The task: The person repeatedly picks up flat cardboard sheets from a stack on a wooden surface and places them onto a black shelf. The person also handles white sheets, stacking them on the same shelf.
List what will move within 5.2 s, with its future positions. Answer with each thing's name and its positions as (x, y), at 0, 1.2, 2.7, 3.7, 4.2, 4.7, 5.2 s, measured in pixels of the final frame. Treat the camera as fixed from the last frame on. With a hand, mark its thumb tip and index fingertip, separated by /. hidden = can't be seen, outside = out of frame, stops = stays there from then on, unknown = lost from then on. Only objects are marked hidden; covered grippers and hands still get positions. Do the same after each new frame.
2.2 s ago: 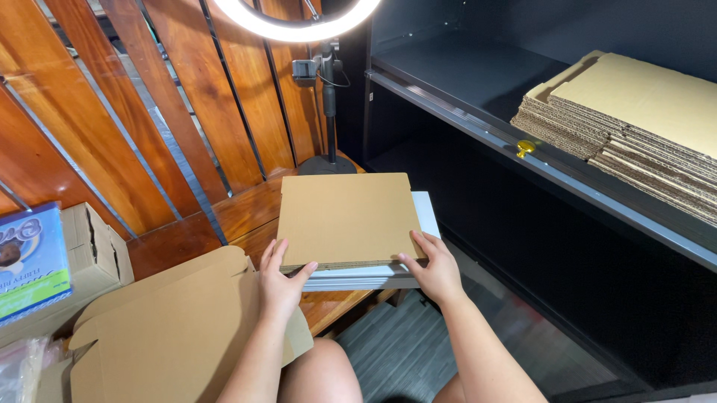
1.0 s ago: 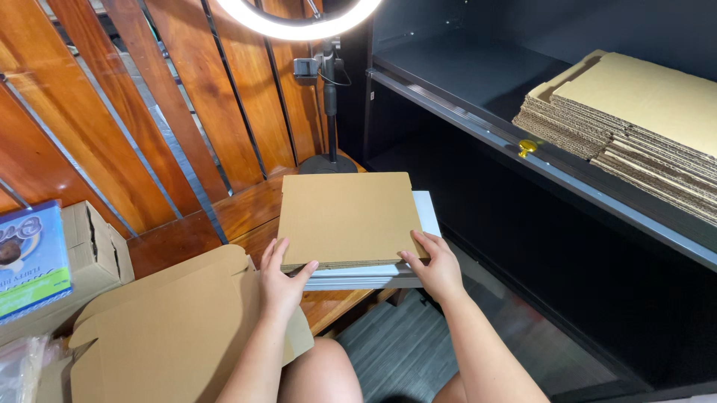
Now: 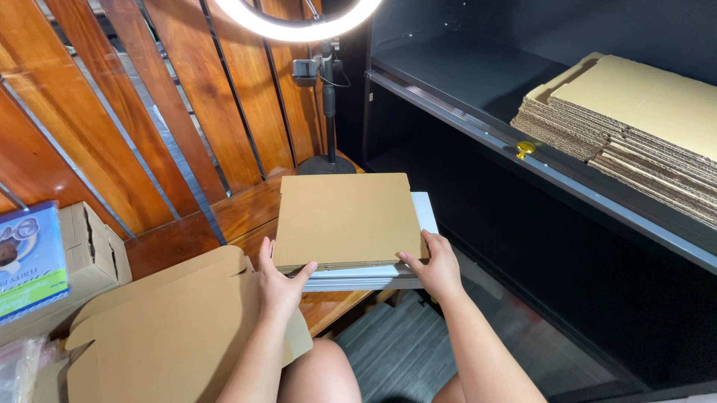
flat brown cardboard sheet: (347, 217) (348, 216) (421, 136) outside (711, 92) (696, 107) (694, 110)
left hand: (315, 266)/(266, 239) (304, 261)/(272, 242) (336, 207)/(305, 176) (578, 87)/(566, 64) (584, 89)/(578, 79) (579, 98)/(580, 92) (571, 113)/(578, 97)
right hand: (401, 254)/(425, 232) (396, 257)/(423, 232) (551, 166)/(545, 142) outside outside outside outside

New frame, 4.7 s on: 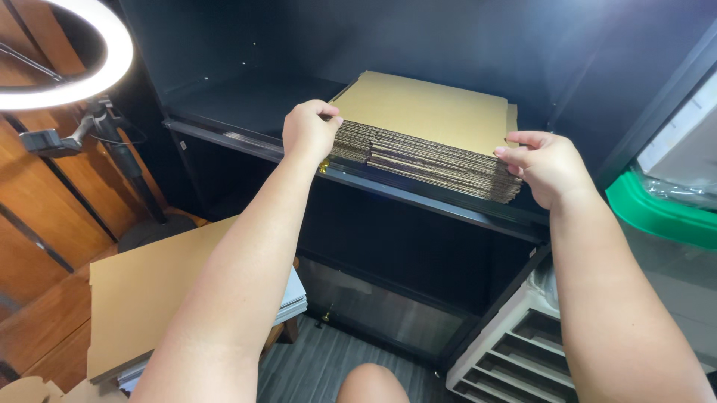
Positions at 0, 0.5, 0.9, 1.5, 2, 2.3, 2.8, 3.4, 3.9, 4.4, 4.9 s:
flat brown cardboard sheet: (426, 109) (425, 111) (424, 111) (409, 109) stops
left hand: (338, 118)/(339, 113) (336, 131)/(338, 117) (335, 152)/(337, 115) (328, 167)/(306, 121) (186, 307)/(158, 288) (122, 346)/(90, 335) (118, 366)/(85, 351) (115, 366)/(89, 351) stops
right hand: (497, 151)/(505, 137) (492, 159)/(495, 153) (494, 159)/(496, 160) (509, 162)/(529, 139) (366, 207)/(368, 197) (291, 250)/(293, 238) (266, 287)/(274, 270) (268, 288)/(270, 271) stops

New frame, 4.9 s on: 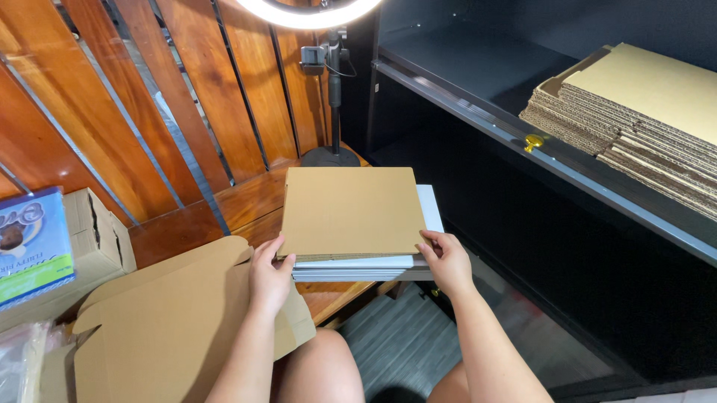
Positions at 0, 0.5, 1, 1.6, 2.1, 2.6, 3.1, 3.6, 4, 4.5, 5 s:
flat brown cardboard sheet: (352, 209) (352, 209) (350, 210) (346, 210) (345, 208) (346, 199) (374, 162) (496, 102) (642, 65) outside outside
left hand: (291, 254)/(281, 236) (291, 255)/(273, 234) (288, 253)/(271, 234) (284, 250)/(267, 234) (284, 248)/(262, 233) (280, 246)/(259, 231) (297, 224)/(273, 200) (380, 164)/(359, 130) (497, 105)/(473, 74) (595, 69)/(572, 42) (596, 75)/(582, 56)
right hand: (420, 245)/(423, 232) (422, 245)/(432, 229) (418, 246)/(426, 230) (415, 242)/(422, 232) (417, 236)/(423, 226) (426, 220)/(431, 211) (477, 178)/(482, 165) (651, 140)/(649, 125) outside outside outside

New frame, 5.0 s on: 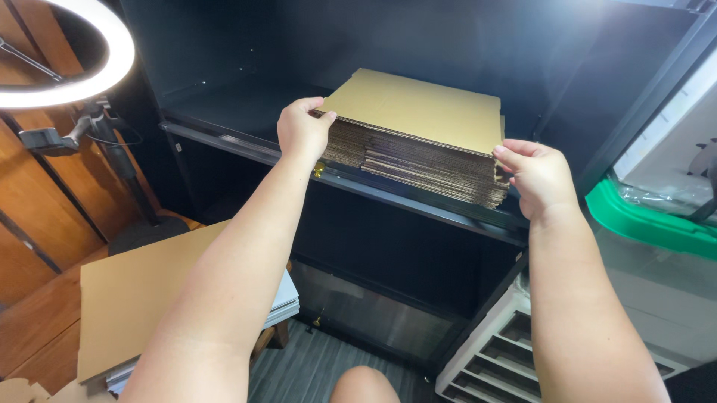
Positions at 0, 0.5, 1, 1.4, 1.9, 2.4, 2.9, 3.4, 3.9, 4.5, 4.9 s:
flat brown cardboard sheet: (162, 293) (162, 293) (162, 293) (162, 293) (162, 293) (162, 293) (162, 293) (162, 293) (141, 301) (139, 302) (132, 308)
left hand: (333, 114)/(320, 100) (333, 120)/(325, 110) (334, 123)/(328, 112) (334, 124)/(328, 114) (330, 125)/(328, 114) (324, 140)/(316, 111) (213, 273)/(208, 263) (76, 377)/(69, 365) (88, 377)/(63, 366) (94, 378)/(72, 366) (84, 380)/(65, 370)
right hand: (488, 147)/(502, 143) (484, 155)/(498, 150) (477, 163)/(490, 147) (484, 165)/(491, 154) (487, 167)/(489, 157) (491, 171)/(502, 156) (374, 228)/(373, 220) (259, 303)/(256, 287) (249, 312)/(267, 275) (259, 304)/(270, 277) (256, 309)/(266, 281)

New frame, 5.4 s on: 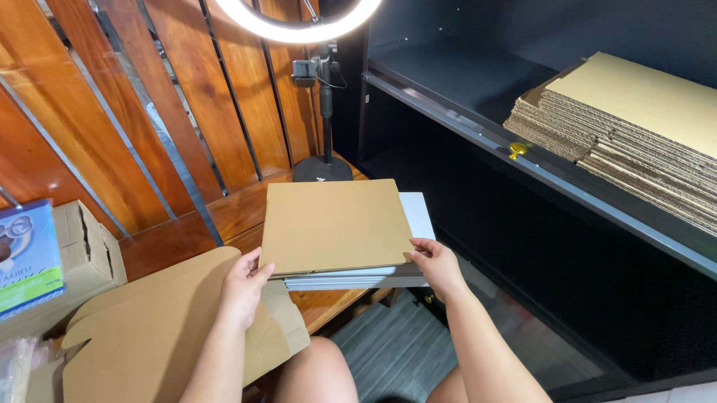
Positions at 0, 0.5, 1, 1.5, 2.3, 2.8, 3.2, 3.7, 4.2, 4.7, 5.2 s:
flat brown cardboard sheet: (335, 225) (337, 224) (338, 223) (338, 223) (339, 222) (338, 222) (339, 222) (337, 223) (337, 215) (344, 203) (435, 150)
left hand: (275, 265)/(261, 249) (281, 269)/(264, 248) (283, 269)/(265, 246) (284, 269)/(266, 246) (283, 270)/(264, 246) (282, 270)/(264, 246) (280, 270)/(263, 247) (281, 268)/(265, 245) (271, 263)/(256, 241) (259, 260)/(249, 246) (323, 222)/(313, 193)
right hand: (408, 253)/(412, 241) (412, 252)/(419, 237) (408, 258)/(418, 241) (409, 260)/(416, 241) (407, 261)/(415, 240) (410, 262)/(422, 238) (411, 260)/(421, 238) (407, 255)/(416, 235) (411, 248)/(419, 224) (436, 223)/(437, 197) (565, 177)/(571, 136)

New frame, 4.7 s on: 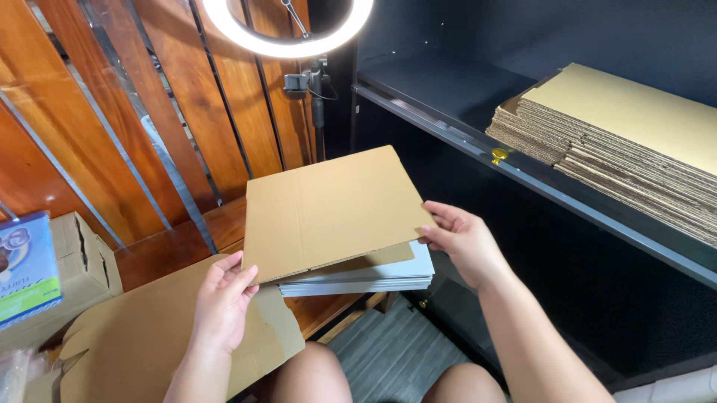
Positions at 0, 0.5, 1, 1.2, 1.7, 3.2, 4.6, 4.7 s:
flat brown cardboard sheet: (332, 212) (412, 159) (562, 103) (620, 90) (682, 82) (674, 112) stops
left hand: (251, 269)/(241, 256) (312, 230)/(302, 202) (444, 150)/(423, 114) (489, 121)/(469, 89) (546, 92)/(535, 65) (539, 103)/(547, 94) (526, 112)/(542, 90) (516, 116)/(533, 92)
right hand: (422, 229)/(423, 204) (539, 182)/(543, 144) (709, 160)/outside outside outside outside outside outside

